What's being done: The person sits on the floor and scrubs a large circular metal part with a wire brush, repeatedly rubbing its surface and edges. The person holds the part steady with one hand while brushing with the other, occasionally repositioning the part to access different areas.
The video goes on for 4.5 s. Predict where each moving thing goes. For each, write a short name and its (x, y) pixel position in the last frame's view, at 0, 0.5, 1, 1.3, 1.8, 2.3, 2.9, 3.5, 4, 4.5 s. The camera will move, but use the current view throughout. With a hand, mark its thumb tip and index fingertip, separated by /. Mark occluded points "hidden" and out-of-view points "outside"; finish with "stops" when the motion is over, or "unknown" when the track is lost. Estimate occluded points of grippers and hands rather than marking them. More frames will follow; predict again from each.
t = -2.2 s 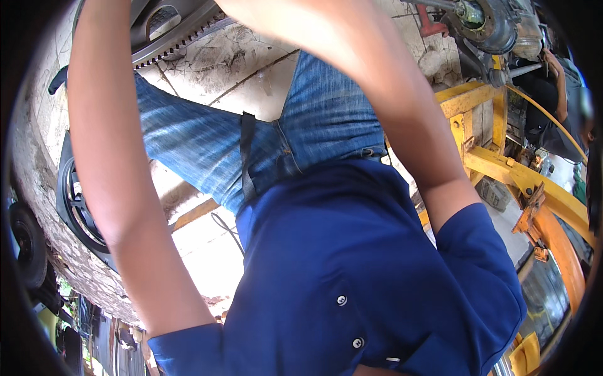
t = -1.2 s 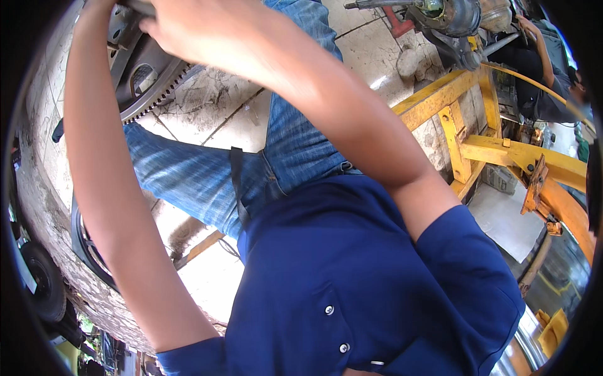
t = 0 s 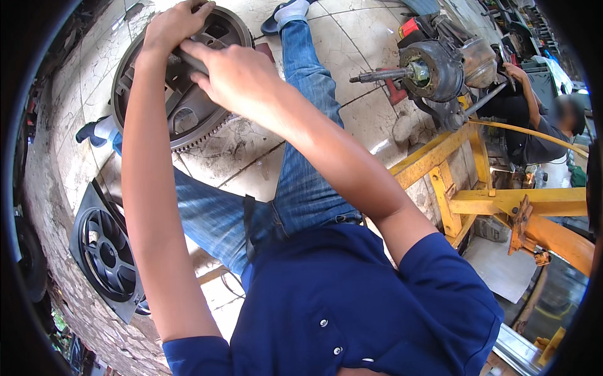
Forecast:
large toothed metal flywheel: (182, 78) (176, 81) (175, 82) (188, 86) (184, 90) (186, 84) (180, 93) (178, 90) (184, 82) (185, 82)
wire brush with flat gray handle: (191, 60) (170, 74) (179, 69) (220, 92) (210, 99) (207, 94) (188, 71) (198, 68) (202, 72) (209, 66)
left hand: (206, 8)/(193, 6) (193, 9)/(182, 11) (197, 5)/(186, 9) (229, 7)/(218, 8) (207, 9)/(200, 11) (211, 4)/(207, 4) (187, 3)/(182, 3) (197, 1)/(195, 3) (211, 7)/(205, 11) (216, 4)/(209, 0)
right hand: (194, 83)/(187, 51) (179, 96)/(168, 64) (182, 83)/(177, 52) (214, 105)/(205, 70) (204, 113)/(191, 77) (200, 105)/(195, 74) (187, 83)/(180, 58) (196, 80)/(204, 53) (196, 78)/(202, 56) (209, 77)/(206, 52)

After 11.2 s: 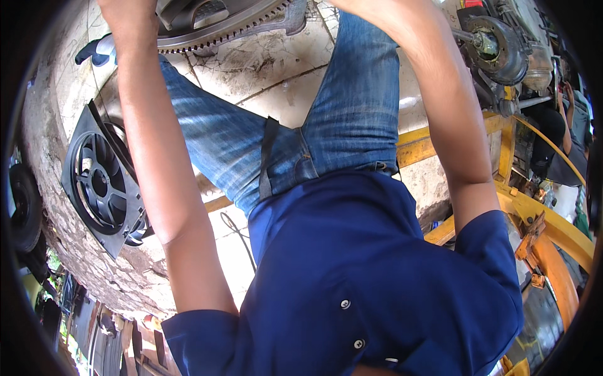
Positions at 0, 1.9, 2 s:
large toothed metal flywheel: (207, 14) outside outside

